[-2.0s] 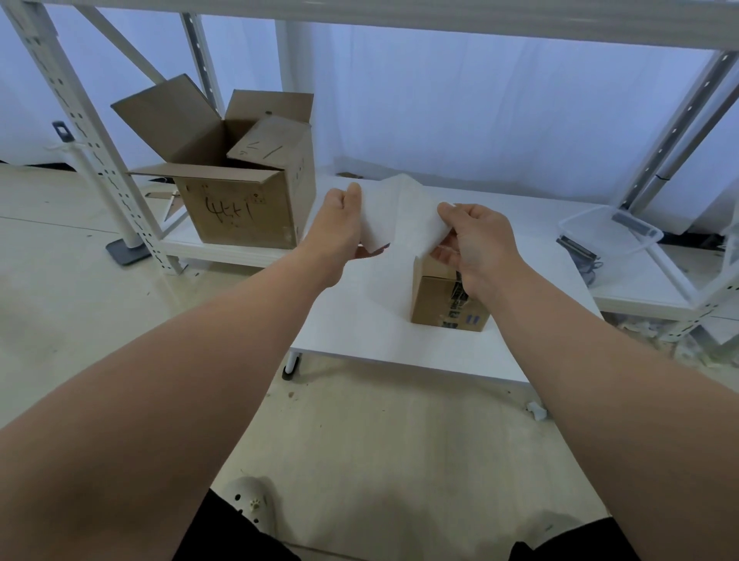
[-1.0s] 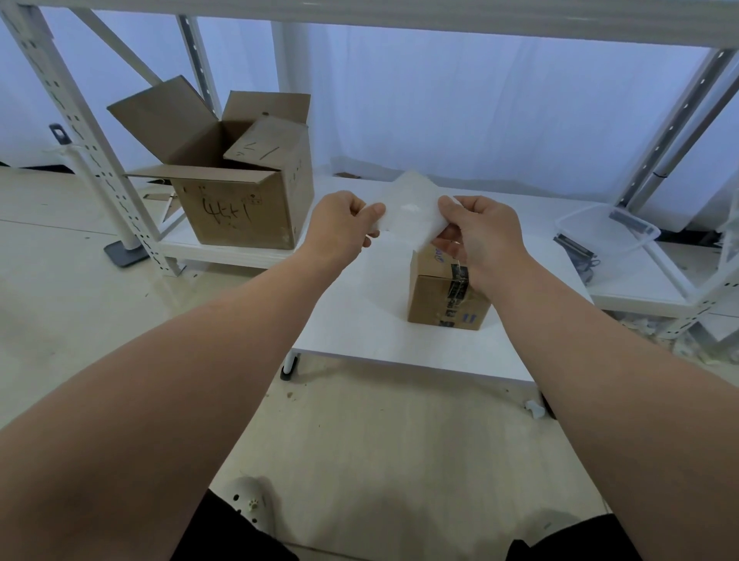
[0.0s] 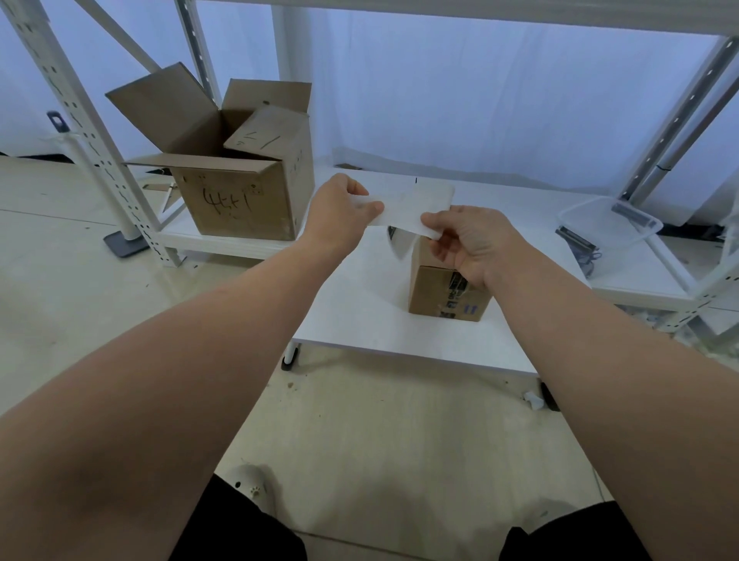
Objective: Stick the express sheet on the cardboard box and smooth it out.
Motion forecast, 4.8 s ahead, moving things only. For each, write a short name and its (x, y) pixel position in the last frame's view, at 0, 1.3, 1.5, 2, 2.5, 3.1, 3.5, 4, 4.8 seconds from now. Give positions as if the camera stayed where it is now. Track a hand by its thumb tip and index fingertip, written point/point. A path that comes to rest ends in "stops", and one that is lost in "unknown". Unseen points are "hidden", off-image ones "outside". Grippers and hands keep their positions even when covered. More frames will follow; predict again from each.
white shipping label: (416, 208) (420, 206) (424, 205) (421, 197) (409, 221) (423, 222) (427, 203) (441, 191) (430, 205)
left hand: (379, 198)/(363, 193) (369, 186)/(368, 185) (397, 208)/(381, 187) (376, 190)/(354, 155) (354, 216)/(352, 213) (363, 211)/(362, 203) (400, 197)/(376, 166) (406, 195)/(403, 177) (380, 201)/(381, 199)
right hand: (418, 220)/(432, 213) (443, 218)/(461, 176) (450, 215)/(466, 177) (442, 210)/(480, 188) (430, 223)/(454, 171) (455, 228)/(479, 194) (453, 215)/(470, 189) (458, 210)/(482, 186) (455, 213)/(482, 185)

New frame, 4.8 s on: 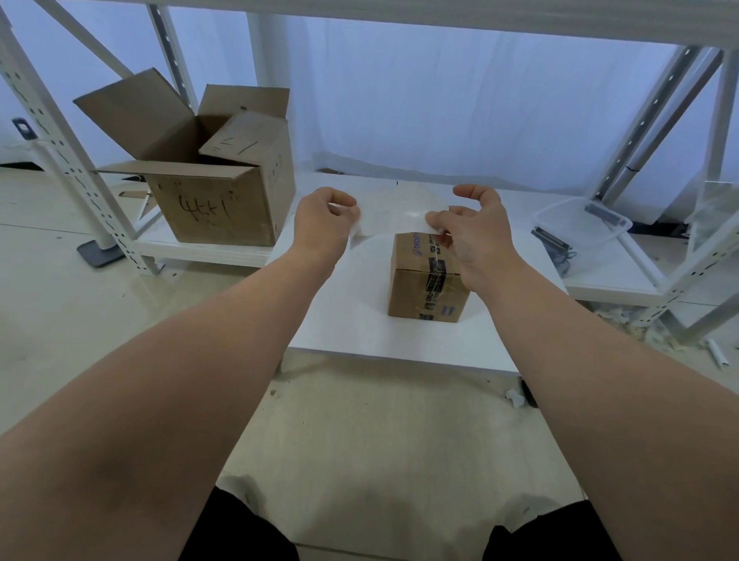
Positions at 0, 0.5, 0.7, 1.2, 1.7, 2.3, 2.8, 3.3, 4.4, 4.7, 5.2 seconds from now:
white shipping label: (402, 209) (400, 227) (407, 237) (401, 225) (391, 222) (393, 237) (423, 212) (421, 224) (471, 235) (487, 236) (520, 231)
small taped cardboard box: (427, 275) (427, 275) (427, 275) (427, 275) (427, 275) (427, 275) (427, 275) (427, 275) (427, 275) (427, 275) (438, 262)
translucent label backing paper: hidden hidden hidden hidden hidden (347, 234) (368, 216) (368, 231) hidden hidden (351, 282)
left hand: (353, 206)/(354, 204) (343, 213)/(343, 211) (356, 220)/(369, 223) (370, 223)/(357, 203) (344, 219)/(348, 198) (324, 220)/(328, 217) (367, 213)/(364, 198) (355, 228)/(354, 217) (333, 307)/(320, 310) (362, 283)/(352, 288) (492, 269)/(455, 227)
right hand: (426, 217)/(451, 189) (428, 235)/(447, 211) (439, 242)/(441, 219) (430, 219)/(428, 216) (431, 223)/(425, 206) (436, 235)/(428, 218) (468, 199)/(458, 203) (465, 203)/(451, 187) (487, 219)/(492, 196) (507, 209)/(519, 198) (548, 205)/(556, 197)

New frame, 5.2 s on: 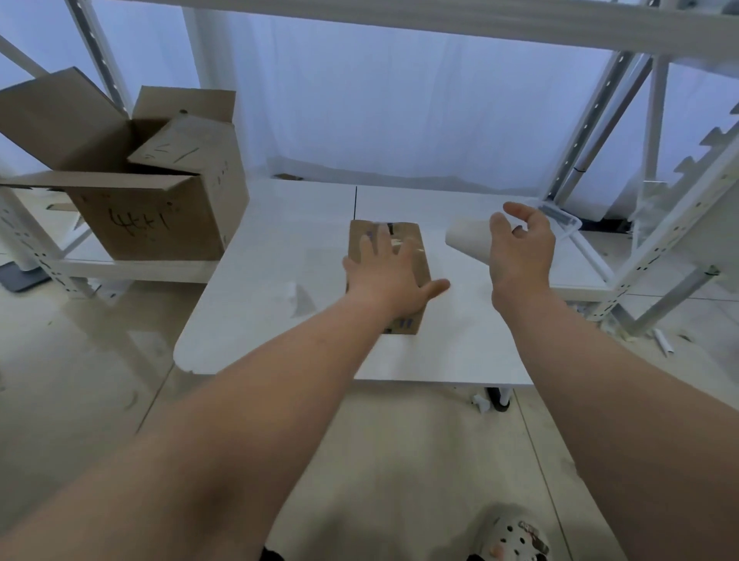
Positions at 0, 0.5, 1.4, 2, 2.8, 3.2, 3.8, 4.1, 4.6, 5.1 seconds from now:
white shipping label: (471, 238) (463, 255) (390, 236) (388, 276) (393, 233) (399, 255) (395, 261) (396, 269) (400, 271) (399, 276)
small taped cardboard box: (387, 275) (371, 269) (376, 310) (376, 310) (376, 297) (397, 315) stops
left hand: (445, 279)/(406, 236) (407, 272)/(375, 236) (410, 231)/(394, 240) (378, 270)/(400, 227) (364, 274)/(353, 254) (377, 284)/(378, 269) (374, 269)/(366, 257) (371, 274)/(376, 270) (376, 267)/(383, 267) (377, 270)/(388, 274)
right hand: (496, 211)/(504, 202) (495, 243)/(503, 206) (419, 217)/(437, 151) (406, 267)/(408, 219) (416, 252)/(406, 228) (421, 272)/(411, 246) (420, 270)/(411, 251) (423, 269)/(407, 263) (426, 270)/(411, 265) (422, 273)/(406, 271)

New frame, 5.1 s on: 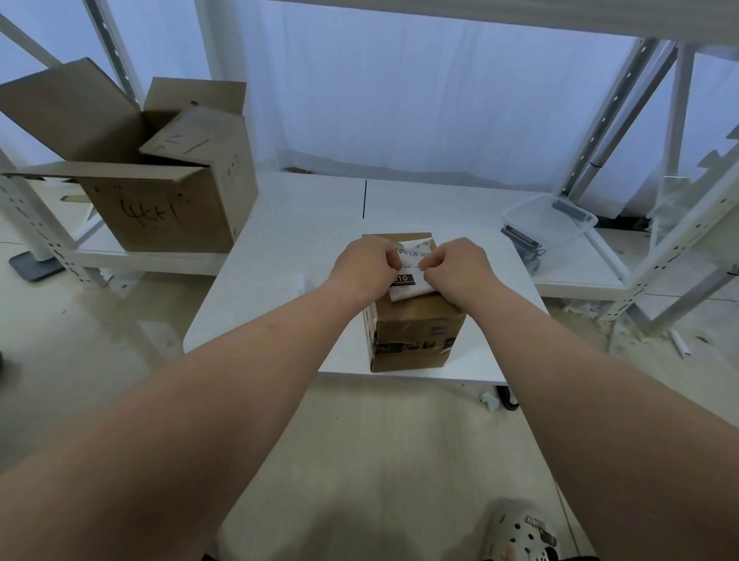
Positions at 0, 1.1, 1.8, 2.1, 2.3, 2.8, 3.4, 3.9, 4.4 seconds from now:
left hand: (389, 264)/(400, 268) (399, 272)/(401, 267) (393, 271)/(396, 274) (402, 281)/(396, 294) (409, 300)/(398, 309) (399, 283)/(408, 274) (396, 342)/(415, 286) (402, 349)/(434, 284) (415, 340)/(445, 282)
right hand: (435, 269)/(418, 266) (448, 252)/(455, 253) (450, 267)/(431, 279) (445, 272)/(433, 279) (442, 265)/(424, 281) (435, 336)/(425, 279) (429, 330)/(425, 280) (424, 325)/(422, 275) (458, 322)/(431, 282)

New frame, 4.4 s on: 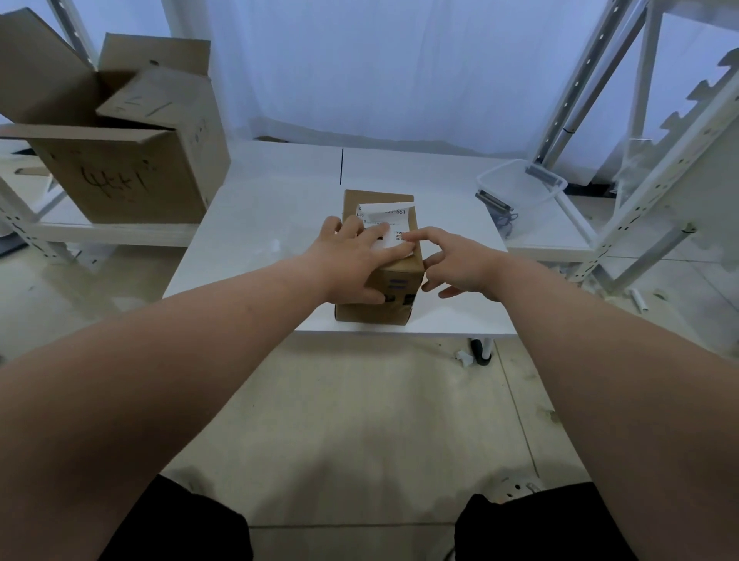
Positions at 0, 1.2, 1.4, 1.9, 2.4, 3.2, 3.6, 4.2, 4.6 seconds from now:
white shipping label: (386, 226) (382, 231) (383, 227) (380, 229) (376, 225) (382, 225) (385, 243) (391, 246) (390, 245)
small taped cardboard box: (380, 260) (380, 260) (380, 260) (380, 260) (380, 260) (375, 253) (379, 270) (380, 281) (380, 281)
left hand: (388, 294)/(415, 237) (366, 262)/(368, 254) (393, 281)/(400, 244) (362, 242)/(364, 226) (361, 242)/(359, 214) (378, 219)/(357, 224) (367, 226)/(349, 246) (393, 266)/(387, 231) (394, 264)/(390, 232)
right hand: (428, 276)/(402, 239) (411, 243)/(408, 255) (407, 243)/(410, 256) (392, 240)/(395, 254) (381, 233)/(367, 214) (382, 224)/(403, 224) (389, 233)/(402, 253) (404, 244)/(399, 252) (404, 249)/(391, 241)

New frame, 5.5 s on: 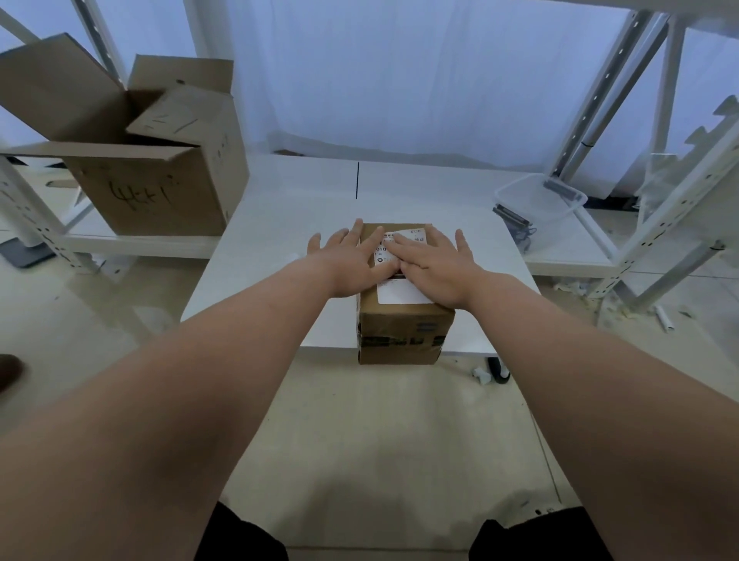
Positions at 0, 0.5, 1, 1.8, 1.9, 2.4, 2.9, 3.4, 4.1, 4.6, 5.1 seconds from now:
left hand: (398, 260)/(381, 225) (399, 262)/(387, 224) (385, 253)/(374, 226) (390, 247)/(383, 224) (383, 250)/(375, 226) (397, 259)/(384, 227) (386, 293)/(379, 247) (371, 293)/(374, 252) (408, 284)/(389, 232) (402, 263)/(388, 226) (401, 253)/(388, 229)
right hand: (403, 255)/(385, 236) (430, 246)/(432, 233) (424, 248)/(417, 228) (423, 253)/(429, 229) (422, 255)/(432, 229) (416, 259)/(412, 232) (413, 293)/(422, 249) (440, 311)/(430, 259) (408, 273)/(401, 244) (415, 258)/(394, 229) (418, 249)/(414, 229)

